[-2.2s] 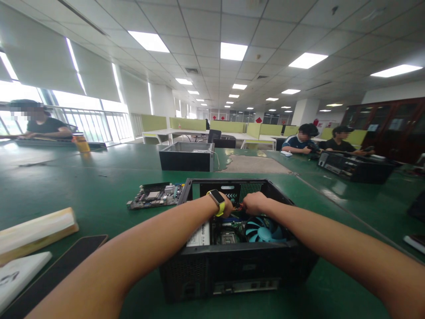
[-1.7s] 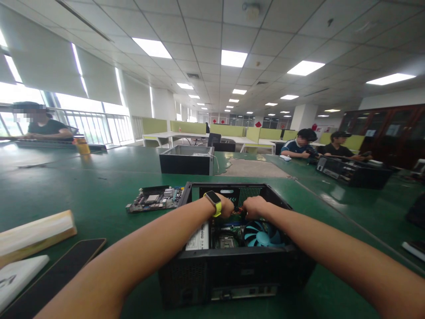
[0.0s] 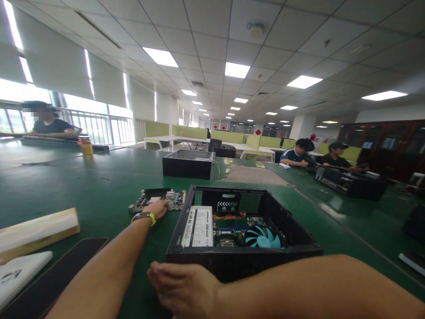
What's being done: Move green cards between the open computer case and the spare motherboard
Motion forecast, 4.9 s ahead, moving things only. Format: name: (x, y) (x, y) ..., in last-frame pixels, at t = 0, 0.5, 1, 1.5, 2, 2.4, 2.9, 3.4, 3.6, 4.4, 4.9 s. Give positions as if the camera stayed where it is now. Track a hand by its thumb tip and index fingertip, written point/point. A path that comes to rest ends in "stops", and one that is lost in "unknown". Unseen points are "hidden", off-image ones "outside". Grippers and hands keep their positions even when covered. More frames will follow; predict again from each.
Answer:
black open computer case with blue fan: (240, 235) (260, 214) (291, 208) (304, 200) stops
spare motherboard: (158, 201) (159, 200) (162, 200) (174, 208) (206, 231) (211, 232) (212, 232) stops
green RAM stick: hidden hidden hidden hidden hidden hidden (226, 262) (221, 256) (219, 256) (223, 250) (224, 250)
left hand: (164, 208)/(170, 201) (166, 209)/(170, 204) (167, 208)/(169, 206) (179, 221)/(185, 216) (211, 256)/(221, 242) (217, 268)/(226, 246) (219, 272)/(226, 248) (208, 262)/(215, 255) (207, 260)/(209, 261) (211, 256)/(211, 256) (210, 253)/(210, 252)
right hand: outside/(159, 287) (200, 255)/(195, 229) (242, 232)/(237, 215) (272, 225)/(266, 210) (238, 238)/(240, 230) (221, 255)/(222, 252) (230, 253)/(236, 267) (230, 252)/(232, 266) (230, 252)/(230, 265) (235, 255)/(232, 245) (236, 251)/(234, 257)

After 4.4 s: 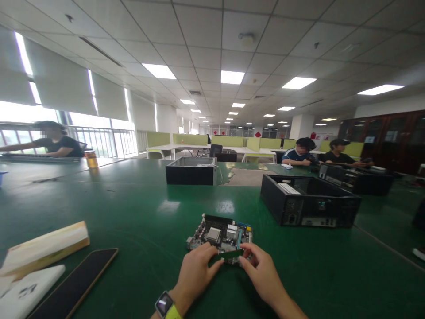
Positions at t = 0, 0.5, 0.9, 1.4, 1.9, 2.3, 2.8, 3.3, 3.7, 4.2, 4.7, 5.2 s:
left hand: (219, 260)/(219, 260) (219, 257)/(219, 256) (216, 254)/(215, 253) (218, 257)/(218, 255) (215, 258)/(219, 256) (213, 259)/(219, 256) (213, 258)/(220, 253) (214, 255)/(219, 248) (219, 252)/(215, 253) (218, 251)/(209, 254) (222, 257)/(218, 252) (223, 258)/(219, 255)
right hand: (243, 257)/(240, 247) (244, 254)/(243, 259) (243, 254)/(242, 258) (242, 256)/(240, 265) (241, 259)/(239, 267) (241, 260)/(238, 269) (246, 251)/(243, 257) (250, 246)/(247, 250) (249, 247)/(245, 250) (246, 250)/(242, 251) (248, 248)/(243, 247) (246, 254)/(244, 244)

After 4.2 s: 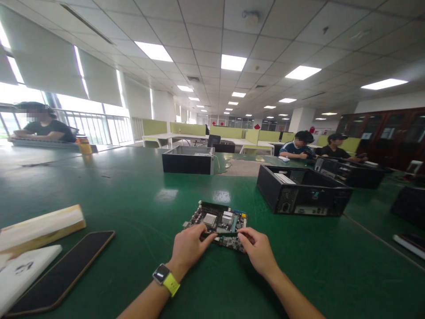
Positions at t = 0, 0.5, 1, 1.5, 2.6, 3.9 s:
black open computer case with blue fan: (303, 191) (303, 191) (303, 191) (303, 191) (303, 191) (293, 193)
spare motherboard: (216, 223) (216, 223) (216, 223) (216, 223) (216, 223) (165, 196)
green RAM stick: (226, 235) (226, 234) (227, 235) (223, 238) (227, 242) (174, 201)
left hand: (213, 234)/(204, 238) (216, 240)/(213, 236) (217, 241)/(213, 238) (208, 242)/(207, 241) (218, 247)/(223, 232) (170, 205)/(171, 198)
right hand: (239, 235)/(236, 235) (242, 232)/(237, 232) (240, 238)/(237, 229) (237, 241)/(234, 242) (239, 235)/(236, 231) (272, 192)/(279, 186)

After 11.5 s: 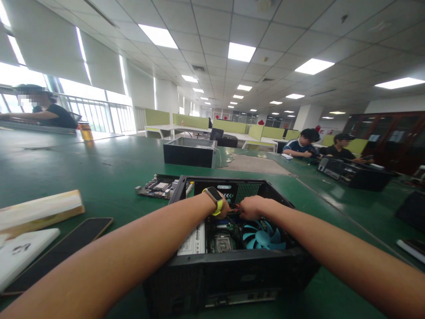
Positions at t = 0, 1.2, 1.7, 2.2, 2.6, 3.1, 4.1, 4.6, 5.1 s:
black open computer case with blue fan: (232, 245) (232, 245) (232, 245) (232, 245) (232, 245) (232, 245) hidden hidden (238, 235)
left hand: (217, 219)/(216, 220) (219, 218)/(218, 218) (218, 217)/(217, 219) (218, 217)/(218, 219) (219, 218)/(219, 219) (224, 216)/(225, 217) (172, 197)/(170, 194) (177, 201)/(171, 195) (174, 198)/(172, 193)

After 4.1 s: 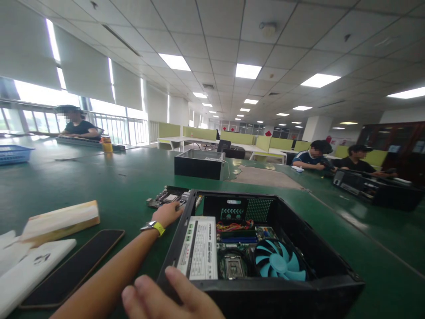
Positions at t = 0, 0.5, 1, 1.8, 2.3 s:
black open computer case with blue fan: hidden hidden (252, 257) (320, 207) (321, 203)
spare motherboard: (167, 198) (171, 199) (171, 200) (185, 207) (239, 255)
left hand: (183, 210)/(180, 207) (187, 214)/(181, 208) (184, 211)/(183, 206) (192, 216)/(191, 213) (250, 295)/(255, 279)

